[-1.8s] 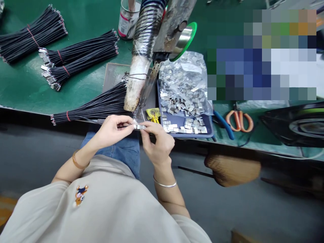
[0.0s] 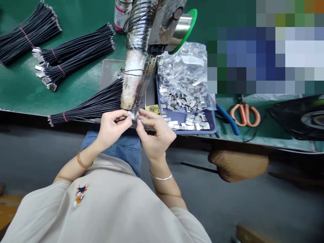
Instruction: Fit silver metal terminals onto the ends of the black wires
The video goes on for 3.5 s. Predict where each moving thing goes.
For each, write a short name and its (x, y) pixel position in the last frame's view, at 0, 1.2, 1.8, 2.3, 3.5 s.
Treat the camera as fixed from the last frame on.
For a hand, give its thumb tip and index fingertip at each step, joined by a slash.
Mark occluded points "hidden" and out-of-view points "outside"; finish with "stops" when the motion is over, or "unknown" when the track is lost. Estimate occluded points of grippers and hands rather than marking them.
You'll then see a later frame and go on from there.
silver metal terminal: (135, 116) (122, 136) (123, 138) (126, 138) hidden
silver metal terminal: hidden hidden (171, 115) (138, 121) (133, 121)
left hand: (132, 118)/(133, 122) (124, 117)/(124, 119) (127, 125)/(131, 125) (132, 125)/(131, 126) (132, 128)/(132, 131)
right hand: (139, 121)/(138, 124) (167, 109)/(169, 112) (170, 116)/(173, 118) (141, 125)/(139, 128) (133, 126)/(134, 129)

